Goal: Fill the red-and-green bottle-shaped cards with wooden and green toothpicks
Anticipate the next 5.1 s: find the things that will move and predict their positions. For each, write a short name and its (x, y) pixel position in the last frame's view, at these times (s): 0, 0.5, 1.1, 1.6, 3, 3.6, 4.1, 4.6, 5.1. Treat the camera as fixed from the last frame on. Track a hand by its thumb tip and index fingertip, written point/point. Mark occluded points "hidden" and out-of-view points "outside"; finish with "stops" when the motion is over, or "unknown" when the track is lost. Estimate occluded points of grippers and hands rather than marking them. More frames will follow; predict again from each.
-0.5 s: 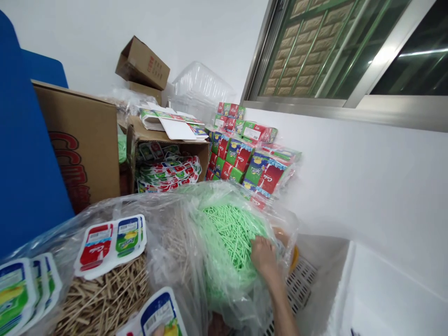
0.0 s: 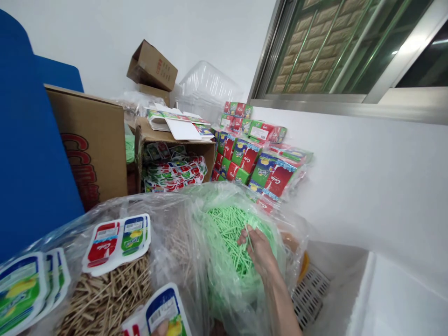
bunch of green toothpicks: (247, 238) (155, 304) outside (156, 327) outside hidden hidden hidden hidden
right hand: (246, 223)/(246, 233) (145, 307)/(138, 318) outside (155, 325)/outside outside outside outside outside/(9, 274) outside

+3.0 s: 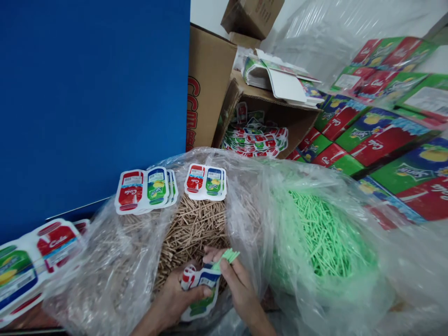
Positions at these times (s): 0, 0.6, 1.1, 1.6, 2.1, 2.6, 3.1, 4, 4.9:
red-and-green bottle-shaped card: (199, 287) (195, 278) (166, 240) (137, 189) (139, 190) stops
red-and-green bottle-shaped card: (204, 181) (204, 181) (204, 181) (204, 181) (204, 181) (204, 181) (191, 254) (119, 312) (115, 314)
left hand: (212, 287)/(204, 286) (209, 285)/(208, 274) (146, 239)/(156, 227) (120, 172)/(122, 178) (166, 177)/(168, 169) (197, 166)/(194, 162) (169, 237)/(163, 243) (111, 307)/(109, 312) (97, 305)/(99, 304)
right hand: (222, 259)/(210, 263) (215, 280)/(205, 279) (177, 238)/(176, 233) (152, 184)/(154, 170) (161, 218)/(154, 213) (227, 280)/(217, 274) (230, 282)/(239, 251) (204, 276)/(186, 268) (207, 263)/(199, 265)

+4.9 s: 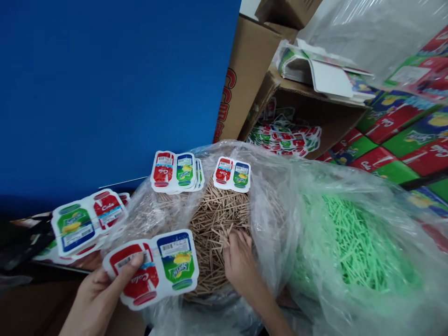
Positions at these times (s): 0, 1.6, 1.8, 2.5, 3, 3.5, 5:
red-and-green bottle-shaped card: (154, 269) (211, 271) (213, 311) (207, 285) (181, 258) (186, 256) (196, 261)
bunch of wooden toothpicks: (227, 237) (230, 232) (229, 238) (232, 241) (228, 247) (236, 250) (240, 255)
left hand: (143, 257)/(142, 259) (208, 240)/(209, 257) (218, 280)/(213, 293) (203, 257)/(201, 270) (175, 247)/(171, 251) (184, 242)/(179, 245) (193, 244)/(191, 251)
right hand: (230, 246)/(222, 247) (229, 228)/(226, 232) (229, 225)/(225, 224) (229, 240)/(218, 233) (229, 248)/(221, 250) (234, 250)/(226, 247) (236, 256)/(228, 252)

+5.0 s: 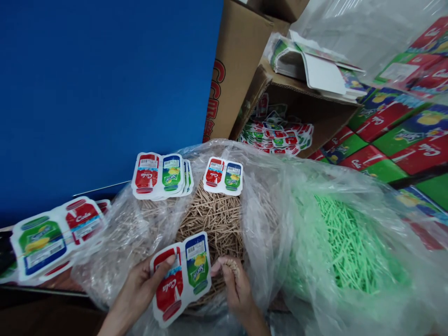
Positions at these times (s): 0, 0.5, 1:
red-and-green bottle-shaped card: (183, 276) (176, 291) (183, 302)
bunch of wooden toothpicks: (230, 266) (227, 257) (235, 249)
left hand: (179, 258)/(178, 265) (178, 263)/(170, 272) (184, 275)/(185, 278)
right hand: (227, 267)/(218, 264) (225, 260)/(215, 256) (232, 254)/(226, 244)

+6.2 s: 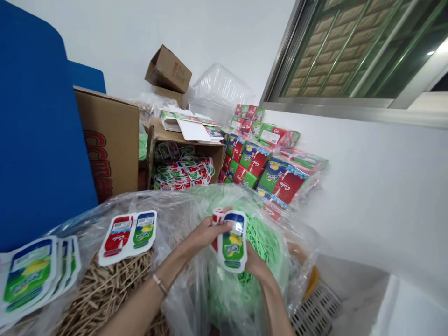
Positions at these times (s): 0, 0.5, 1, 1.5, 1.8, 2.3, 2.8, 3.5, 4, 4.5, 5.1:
red-and-green bottle-shaped card: (228, 239) (246, 244) (241, 263) (235, 286) (238, 287) (237, 273) (239, 268) (153, 285) hidden hidden outside
bunch of green toothpicks: hidden hidden (248, 238) (248, 237) (249, 239) hidden hidden (248, 240) (247, 235) (195, 311) outside
left hand: (236, 227)/(236, 224) (253, 226)/(250, 231) unknown

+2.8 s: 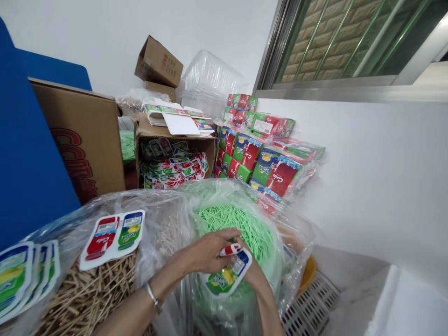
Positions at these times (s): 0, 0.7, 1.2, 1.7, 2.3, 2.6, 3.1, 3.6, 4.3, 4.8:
red-and-green bottle-shaped card: (225, 268) (131, 291) hidden hidden outside outside outside outside outside outside
bunch of green toothpicks: hidden (237, 238) (236, 232) (171, 318) outside outside outside outside outside hidden
left hand: (235, 258)/(244, 247) (136, 269)/(134, 254) unknown
right hand: (222, 252)/(225, 240) (232, 233)/(231, 240) (233, 229)/(233, 231) (163, 320)/(151, 317) outside outside outside outside (119, 317)/(116, 322) outside

